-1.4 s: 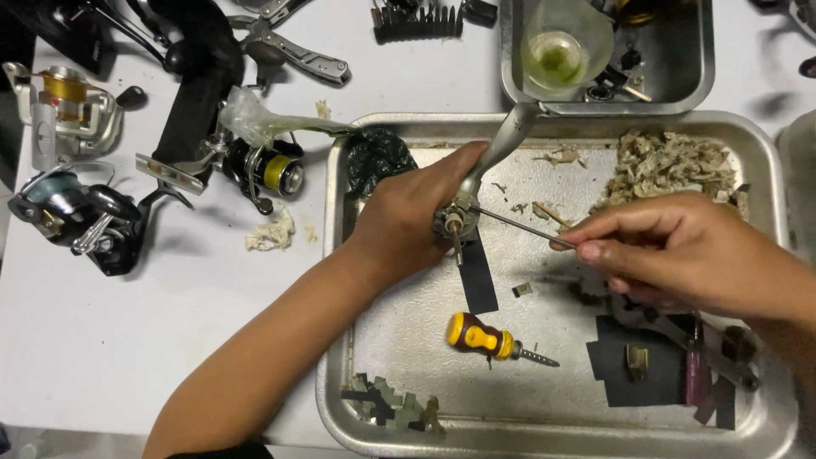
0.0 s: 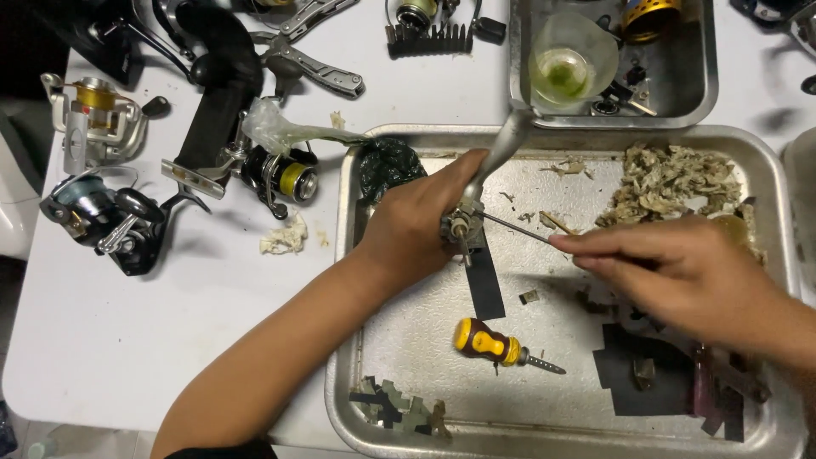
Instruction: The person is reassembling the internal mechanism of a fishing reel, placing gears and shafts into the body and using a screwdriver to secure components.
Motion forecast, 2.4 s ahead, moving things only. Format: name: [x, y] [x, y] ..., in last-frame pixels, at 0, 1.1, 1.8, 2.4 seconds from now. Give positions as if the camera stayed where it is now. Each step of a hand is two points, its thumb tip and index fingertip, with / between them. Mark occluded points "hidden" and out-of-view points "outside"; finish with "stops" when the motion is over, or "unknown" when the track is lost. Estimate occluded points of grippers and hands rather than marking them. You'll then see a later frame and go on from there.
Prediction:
silver fishing reel body: [471, 208] [472, 204] [472, 197] [434, 146]
long thin screwdriver: [530, 235] [530, 220] [526, 217] [565, 174]
left hand: [439, 214]/[474, 158] [470, 217]/[482, 150] [481, 224]/[482, 143] [474, 180]/[463, 113]
right hand: [593, 272]/[562, 242] [598, 254]/[560, 222] [589, 254]/[547, 220] [644, 216]/[602, 181]

